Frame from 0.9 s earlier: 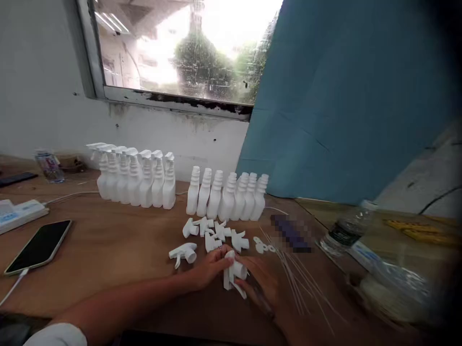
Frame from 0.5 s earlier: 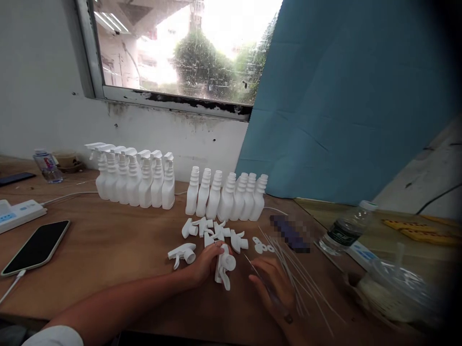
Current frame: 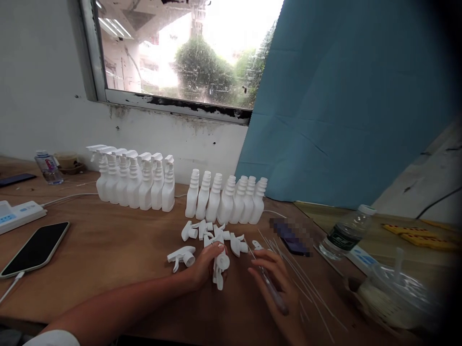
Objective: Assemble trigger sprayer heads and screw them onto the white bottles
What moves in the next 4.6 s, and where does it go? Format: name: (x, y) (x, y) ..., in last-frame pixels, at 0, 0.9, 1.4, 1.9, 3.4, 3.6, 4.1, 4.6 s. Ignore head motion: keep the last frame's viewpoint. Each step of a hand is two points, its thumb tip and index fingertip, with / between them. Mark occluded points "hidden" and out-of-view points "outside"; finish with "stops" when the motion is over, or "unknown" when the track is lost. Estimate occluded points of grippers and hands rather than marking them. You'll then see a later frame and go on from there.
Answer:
thin metal pick tool: (270, 285) (251, 308) (266, 281) (254, 311) (296, 263) (296, 266) stops
white trigger sprayer head: (220, 265) (221, 268) (221, 277) (217, 272) (213, 273) stops
left hand: (223, 245)/(224, 255) (227, 247)/(223, 253) (233, 255)/(227, 260) (228, 249)/(224, 259) (215, 245)/(216, 237) (185, 207)/(183, 205) (172, 208)/(161, 212) (169, 207)/(160, 204)
right hand: (255, 269)/(254, 266) (239, 286)/(233, 287) (246, 273)/(246, 285) (234, 290)/(224, 280) (284, 254)/(281, 262) (284, 253)/(280, 260) (283, 254)/(279, 261) (281, 254)/(279, 264)

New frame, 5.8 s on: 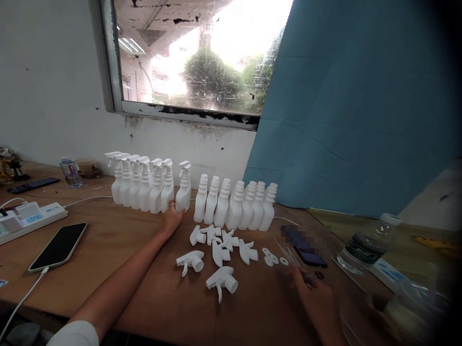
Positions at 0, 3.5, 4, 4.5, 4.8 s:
thin metal pick tool: (307, 278) hidden hidden hidden (311, 263)
white trigger sprayer head: (185, 167) hidden hidden (295, 221) (287, 234)
left hand: (183, 209)/(174, 202) (186, 207)/(181, 205) (190, 210)/(185, 206) (185, 206)/(179, 205) (220, 235)/(218, 238)

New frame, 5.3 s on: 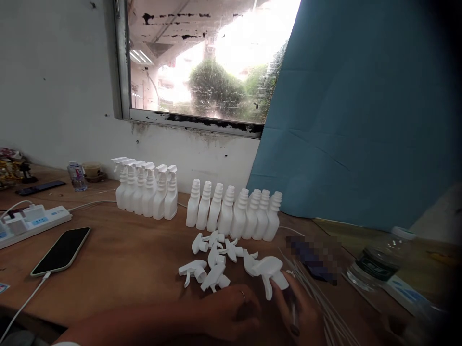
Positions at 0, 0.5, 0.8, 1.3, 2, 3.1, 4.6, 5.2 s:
thin metal pick tool: (292, 309) (281, 321) (295, 333) (315, 343) outside (334, 331) (313, 311) (315, 312)
white trigger sprayer head: (269, 271) (256, 295) (258, 317) (247, 316) (247, 326) (234, 287) (198, 262) (198, 262)
white trigger sprayer head: (172, 170) (172, 170) (172, 170) (172, 170) (172, 170) (172, 170) (172, 170) (184, 153)
white plastic bottle: (170, 202) (170, 202) (170, 202) (170, 202) (170, 202) (170, 202) (172, 199) (178, 189)
small white ring gasket: hidden hidden hidden hidden hidden (275, 289) (267, 275) (267, 275)
left hand: (256, 330)/(261, 313) (260, 327)/(253, 283) (259, 309)/(254, 300) (252, 292)/(247, 301) (252, 297)/(248, 309) (240, 266)/(240, 271) (174, 215)/(166, 216) (176, 209)/(171, 208)
right hand: (273, 285)/(276, 272) (263, 304)/(259, 295) (273, 318)/(262, 295) (294, 305)/(285, 334) (276, 312)/outside (320, 300)/(287, 295) (291, 279)/(289, 276) (293, 280)/(289, 277)

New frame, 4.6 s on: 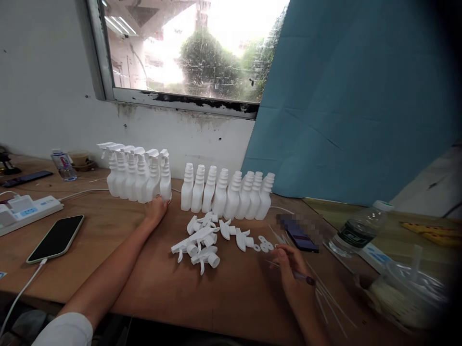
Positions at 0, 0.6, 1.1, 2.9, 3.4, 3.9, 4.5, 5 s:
thin metal pick tool: (295, 275) (297, 276) hidden hidden hidden hidden (290, 270) (274, 280)
white trigger sprayer head: (164, 155) (174, 135) (332, 270) (394, 235) (300, 215) (299, 210) (274, 242) (257, 251)
white plastic bottle: (165, 185) (170, 174) (245, 239) (169, 168) (169, 170) (173, 184) (176, 187) (176, 187)
translucent dip tube: hidden hidden hidden (364, 319) (319, 282) (318, 280) hidden hidden
left hand: (169, 200)/(161, 202) (169, 194)/(164, 193) (214, 245)/(218, 237) (154, 180)/(165, 179) (171, 189)/(160, 182) (175, 199)/(167, 192) (178, 203)/(171, 196) (221, 234)/(219, 226)
right hand: (278, 250)/(276, 248) (280, 251)/(277, 249) (292, 256)/(289, 247) (377, 239)/(362, 244) (296, 219)/(306, 230) (295, 218)/(294, 217) (271, 257)/(266, 253) (268, 267)/(263, 250)

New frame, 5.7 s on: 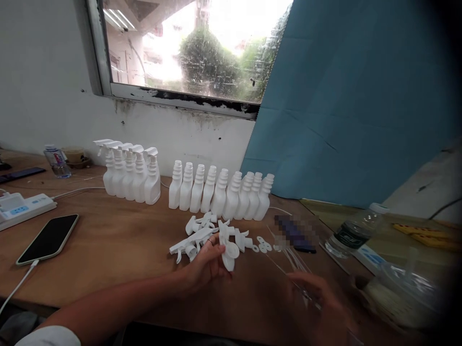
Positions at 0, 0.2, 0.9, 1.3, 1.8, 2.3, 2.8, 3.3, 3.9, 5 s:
thin metal pick tool: (290, 299) (298, 308) (275, 297) (262, 306) (253, 304) (266, 307) (266, 309) (255, 307) (273, 302) (277, 274)
white trigger sprayer head: (228, 248) (227, 251) (227, 254) (221, 253) (221, 253) (226, 265) (224, 263) (226, 256) (229, 252) (184, 217)
small white ring gasket: hidden hidden hidden hidden hidden hidden hidden (228, 258) (243, 257) (258, 250)
left hand: (226, 248)/(229, 240) (225, 246)/(227, 235) (227, 249)/(227, 234) (226, 243)/(225, 237) (225, 245)/(224, 246) (231, 264)/(229, 257) (231, 257)/(225, 260) (227, 240)/(231, 258) (229, 245)/(226, 245) (188, 214)/(182, 217)

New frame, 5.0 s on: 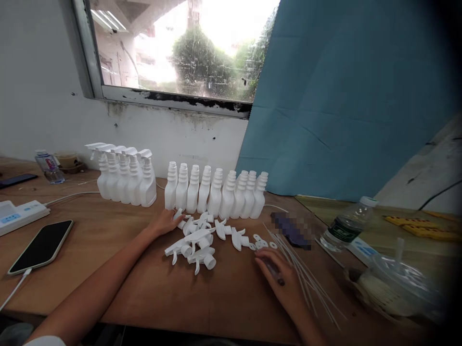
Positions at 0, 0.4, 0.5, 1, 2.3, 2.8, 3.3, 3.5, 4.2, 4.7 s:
white trigger sprayer head: (145, 155) (145, 155) (144, 155) (149, 150) (321, 278) (343, 267) (352, 262) (316, 252) (304, 249) (292, 217)
white plastic bottle: (148, 187) (146, 184) (146, 186) (148, 184) (240, 253) (194, 296) (162, 167) (153, 167) (159, 184) (160, 185)
translucent dip tube: hidden hidden hidden hidden hidden hidden (277, 300) (291, 306) (296, 310) (301, 275)
left hand: (184, 215)/(179, 218) (158, 196)/(152, 197) (150, 194)/(139, 193) (151, 197)/(144, 198) (213, 254)/(220, 235) (201, 256)/(201, 262) (150, 185)/(150, 179) (150, 187)/(143, 183) (160, 198)/(154, 198) (163, 201)/(155, 199)

